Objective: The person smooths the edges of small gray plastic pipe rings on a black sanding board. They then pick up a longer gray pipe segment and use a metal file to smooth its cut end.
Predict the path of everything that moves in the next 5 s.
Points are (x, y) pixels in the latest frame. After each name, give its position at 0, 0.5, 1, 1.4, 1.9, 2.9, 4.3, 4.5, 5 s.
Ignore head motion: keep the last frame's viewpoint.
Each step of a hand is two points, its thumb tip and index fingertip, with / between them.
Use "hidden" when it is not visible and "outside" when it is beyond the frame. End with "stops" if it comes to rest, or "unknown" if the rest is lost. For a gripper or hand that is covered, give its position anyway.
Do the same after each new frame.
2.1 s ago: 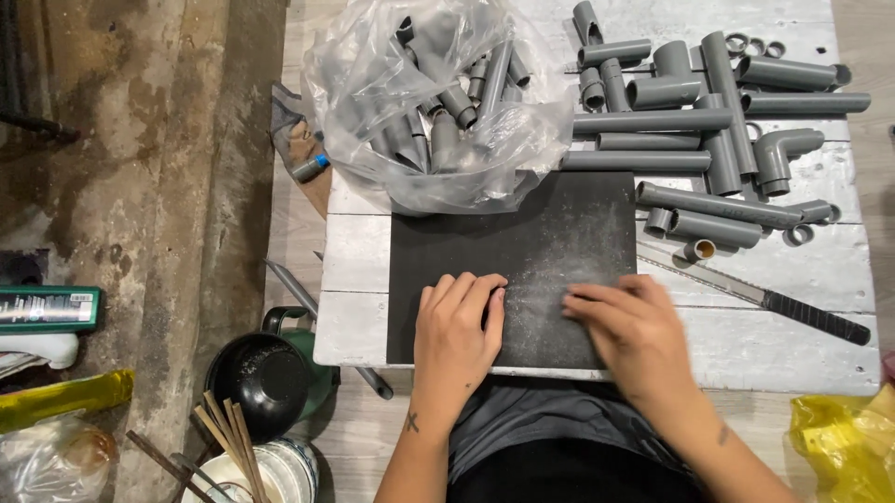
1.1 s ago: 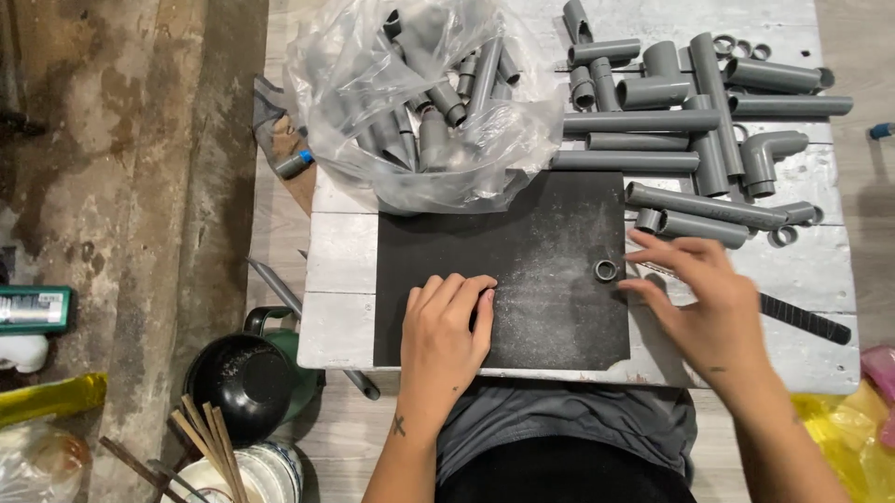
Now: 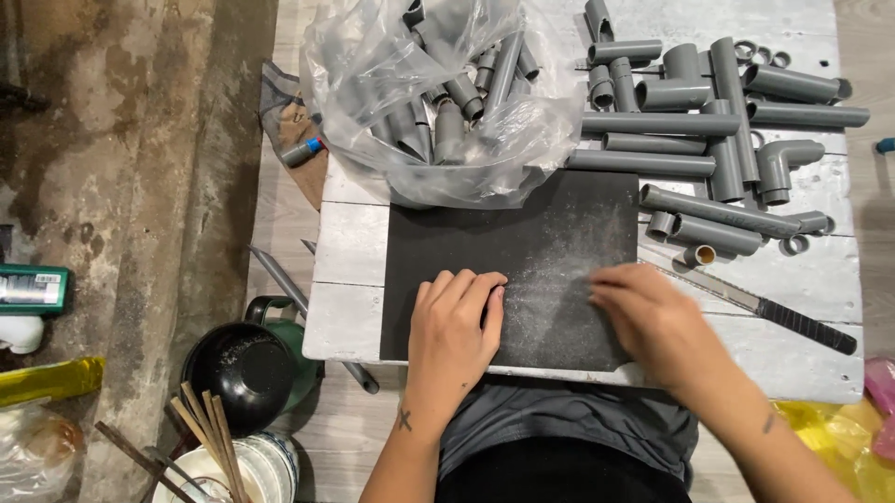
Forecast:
left hand: (500, 287)/(505, 283) (503, 286)/(508, 282) (500, 290)/(504, 276) (496, 289)/(502, 277) (496, 287)/(501, 276) (498, 287)/(503, 283) (448, 277)/(471, 288) (456, 287)/(470, 286) (461, 288)/(474, 287)
right hand: (599, 294)/(593, 295) (590, 302)/(586, 302) (581, 332)/(566, 311) (607, 299)/(601, 297) (599, 318)/(586, 321) (579, 274)/(582, 276) (541, 281)/(546, 285) (530, 344)/(505, 309) (596, 295)/(582, 285)

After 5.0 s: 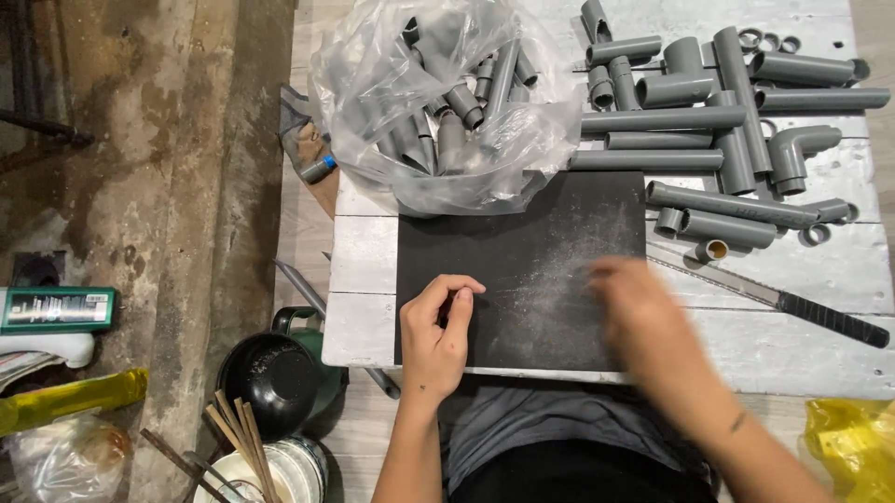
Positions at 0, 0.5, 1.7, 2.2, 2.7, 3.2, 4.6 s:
small gray plastic pipe ring: hidden hidden (629, 349) (632, 371) (646, 364) (610, 308) (611, 319)
left hand: (469, 295)/(483, 294) (474, 296)/(487, 295) (609, 373)/(603, 345) (636, 392)/(622, 360) (661, 399)/(643, 348) (623, 344)/(614, 303) (612, 348)/(607, 308)
right hand: (609, 298)/(594, 288) (623, 308)/(608, 294) (637, 360)/(632, 359) (637, 382)/(628, 377) (631, 387)/(649, 368) (635, 324)/(642, 300) (612, 357)/(633, 321)

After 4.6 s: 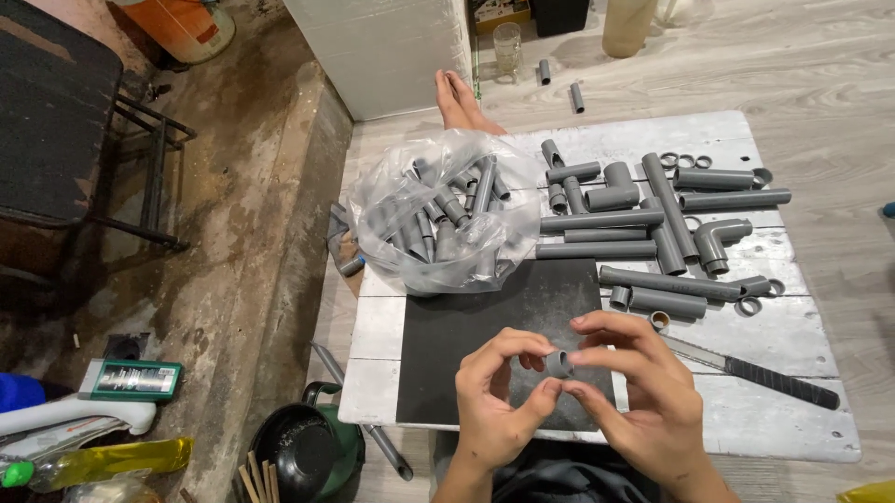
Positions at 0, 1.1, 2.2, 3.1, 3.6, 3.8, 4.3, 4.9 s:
small gray plastic pipe ring: (557, 363) (555, 341) hidden hidden hidden (554, 351) (575, 348) hidden
left hand: (558, 386)/(550, 353) (513, 342)/(518, 328) (510, 350)/(512, 335) (507, 348)/(513, 333) (508, 351)/(516, 333) (505, 348)/(521, 336) (508, 344)/(522, 335) (509, 345)/(514, 332)
right hand: (563, 397)/(571, 364) (555, 347)/(555, 343) (537, 393)/(531, 378) (583, 406)/(578, 388) (574, 393)/(564, 366) (549, 362)/(551, 346) (564, 358)/(568, 342) (613, 379)/(584, 367)

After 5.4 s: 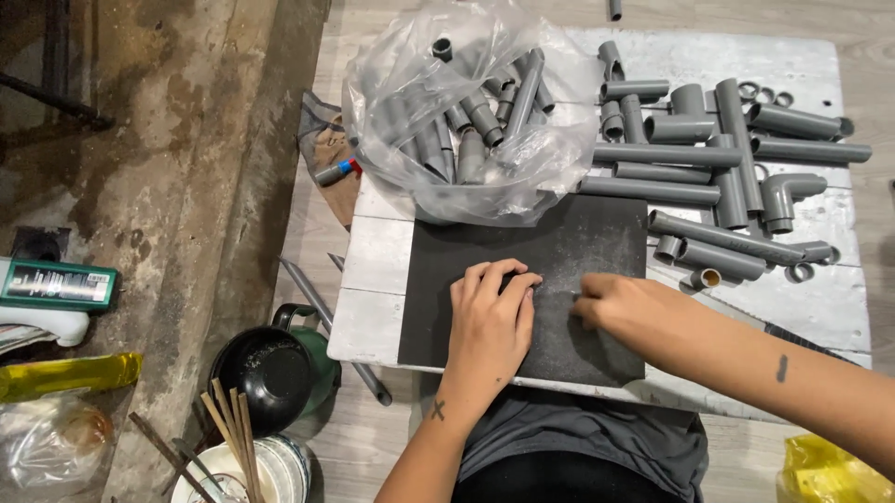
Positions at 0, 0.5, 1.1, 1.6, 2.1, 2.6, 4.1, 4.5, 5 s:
right hand: (602, 306)/(593, 320) (596, 334)/(581, 344) (552, 339)/(572, 330) (576, 309)/(605, 296) (574, 315)/(592, 291) (569, 308)/(595, 290) (584, 319)/(610, 280) (585, 307)/(600, 289) (585, 305)/(611, 289)

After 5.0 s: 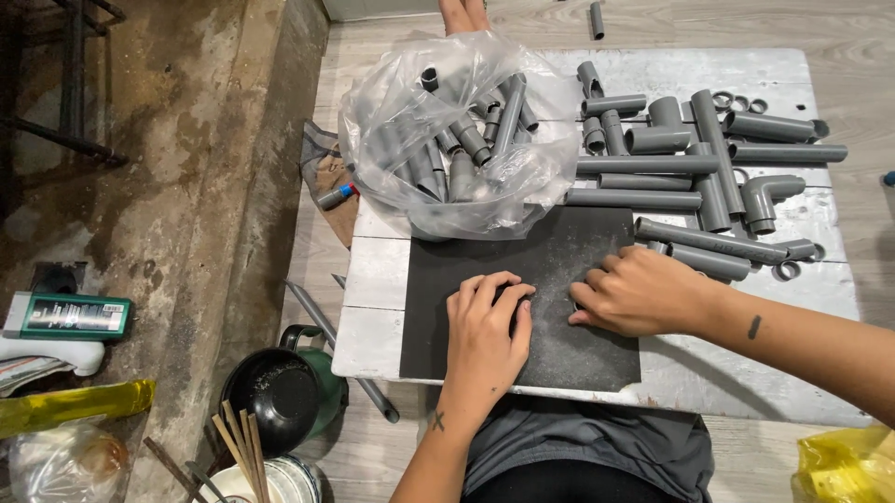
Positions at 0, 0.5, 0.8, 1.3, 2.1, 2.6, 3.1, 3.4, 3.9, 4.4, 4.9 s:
small gray plastic pipe ring: (580, 305) (581, 305) (585, 302) (607, 318) (677, 369) (702, 356) (667, 312) (634, 325) (677, 334) (723, 336) (838, 283)
left hand: (526, 303)/(536, 292) (526, 303)/(533, 293) (528, 303)/(534, 292) (529, 308)/(534, 290) (672, 393)/(658, 356) (684, 361)/(686, 343) (553, 300)/(582, 281) (533, 316)/(544, 292) (563, 352)/(571, 330) (534, 361)/(546, 366) (452, 332)/(454, 310)
right hand: (579, 310)/(603, 294) (578, 320)/(607, 292) (584, 314)/(606, 287) (581, 267)/(611, 256) (678, 343)/(621, 376) (690, 339)/(647, 371) (674, 291)/(649, 338) (608, 320)/(641, 337) (673, 356)/(664, 325) (722, 355)/(725, 316) (823, 286)/(855, 286)

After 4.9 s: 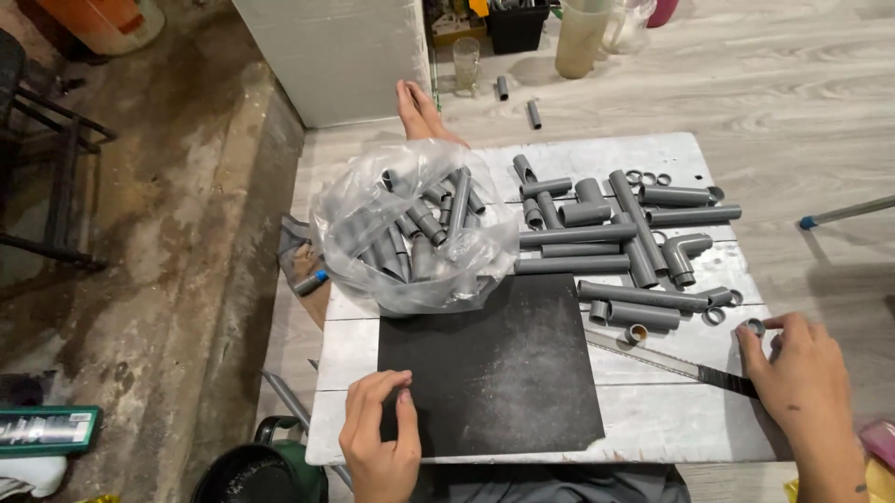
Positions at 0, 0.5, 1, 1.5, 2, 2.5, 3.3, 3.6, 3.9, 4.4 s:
small gray plastic pipe ring: (752, 330) (732, 326) stops
gray pipe elbow fitting: (680, 251) (680, 251) (673, 249) (670, 252) (671, 255) (743, 256) (678, 317) (654, 319) (636, 324) (585, 355)
long gray pipe with angled cut end: (382, 247) (382, 247) (382, 247) (382, 247) (382, 247) (382, 247) (382, 247) (377, 247) (383, 243) (445, 293)
left hand: (407, 401)/(407, 379) (328, 377)/(342, 335) (456, 319)/(458, 285) (484, 353)/(489, 336) (398, 319)/(416, 292) (383, 241)/(379, 241) (378, 249)/(354, 256) (382, 247)/(361, 255) (394, 249)/(356, 221) (474, 338)/(398, 271)
right hand: (744, 334)/(773, 331) (765, 321)/(742, 285) (703, 263)/(676, 231) (678, 261)/(663, 234) (677, 268)/(664, 236) (713, 276)/(746, 229) (650, 325)/(664, 295) (624, 334)/(638, 300) (606, 340)/(621, 302) (549, 374)/(571, 336)

